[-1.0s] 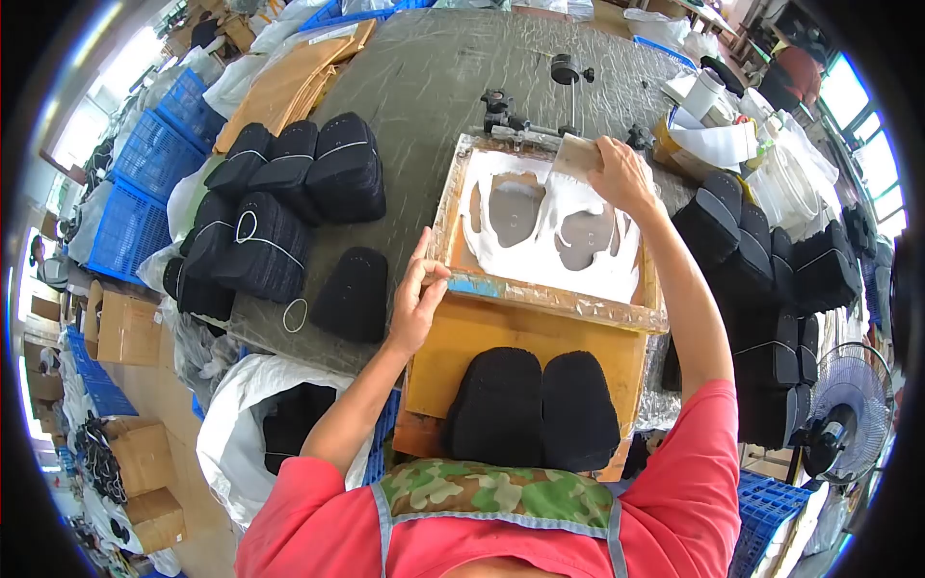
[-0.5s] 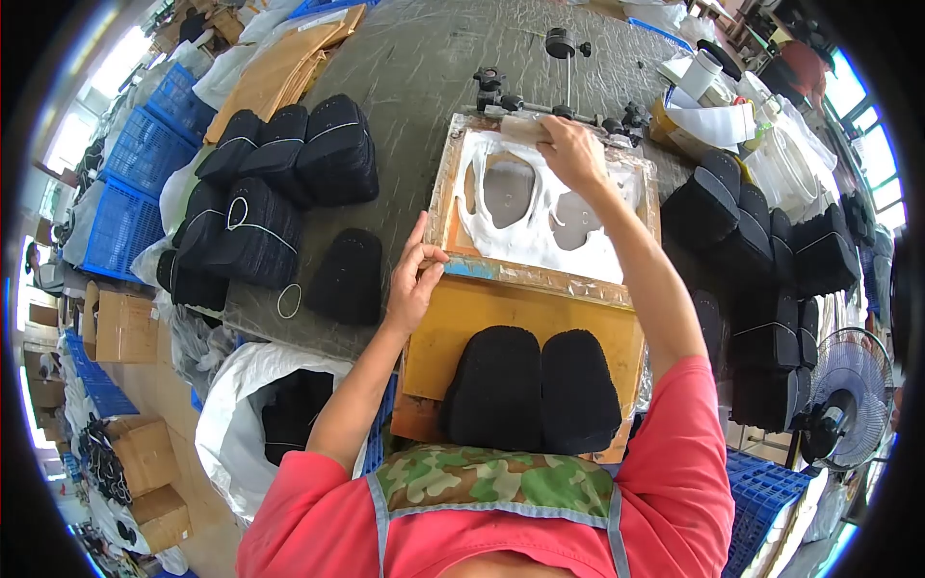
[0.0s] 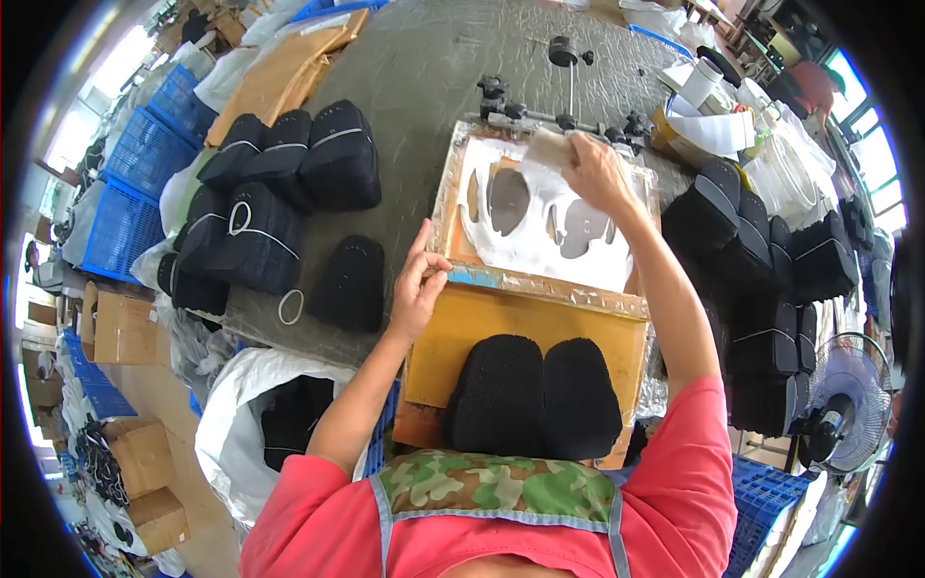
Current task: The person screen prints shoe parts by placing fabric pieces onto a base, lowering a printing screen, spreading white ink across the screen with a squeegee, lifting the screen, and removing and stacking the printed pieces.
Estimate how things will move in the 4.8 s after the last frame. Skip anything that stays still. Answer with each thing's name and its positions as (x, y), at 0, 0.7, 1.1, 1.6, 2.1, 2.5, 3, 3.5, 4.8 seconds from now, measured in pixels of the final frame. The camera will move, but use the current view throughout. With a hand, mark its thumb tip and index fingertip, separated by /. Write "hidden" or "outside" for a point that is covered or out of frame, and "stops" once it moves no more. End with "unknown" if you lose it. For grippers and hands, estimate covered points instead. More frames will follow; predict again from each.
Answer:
wooden squeegee: (551, 150) (572, 117) stops
wooden-framed printing screen: (545, 217) (585, 175) (573, 172) stops
black fabric shoe piece: hidden (522, 225) (510, 225) (510, 223) (447, 230) (317, 289) (355, 283) stops
black fabric shoe piece: hidden (598, 242) (594, 244) (701, 298) (702, 339) (695, 331) (699, 339) stops
left hand: (442, 274)/(445, 272) (421, 154)/(434, 134) (481, 204)/(479, 192) (488, 204)/(489, 189) (421, 212)/(416, 190) (295, 285)/(296, 270) (326, 279)/(339, 263) (316, 322)/(335, 280) (328, 331)/(315, 278)
right hand: (572, 165)/(571, 155) (755, 253)/(741, 239) (608, 224)/(617, 202) (700, 284)/(708, 261) (719, 336)/(726, 317) (683, 343)/(721, 315) (671, 363)/(688, 323) (581, 402)/(589, 336) (397, 328)/(408, 293)

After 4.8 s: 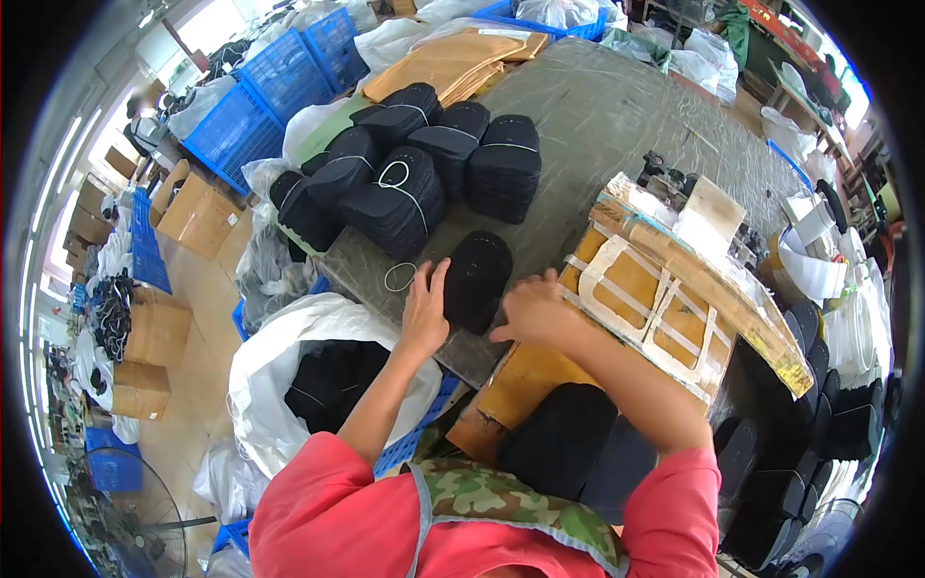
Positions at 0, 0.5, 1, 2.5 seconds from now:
black fabric shoe piece: (477, 277) (497, 278) stops
black fabric shoe piece: (624, 465) (624, 465) (624, 465) (677, 425)
left hand: (431, 312)/(444, 260) (448, 440)/(434, 401) outside (620, 405)/(640, 375)
right hand: (500, 338)/(520, 311) (665, 434)/(680, 406) (640, 448)/(663, 411) (710, 398)/(713, 389)

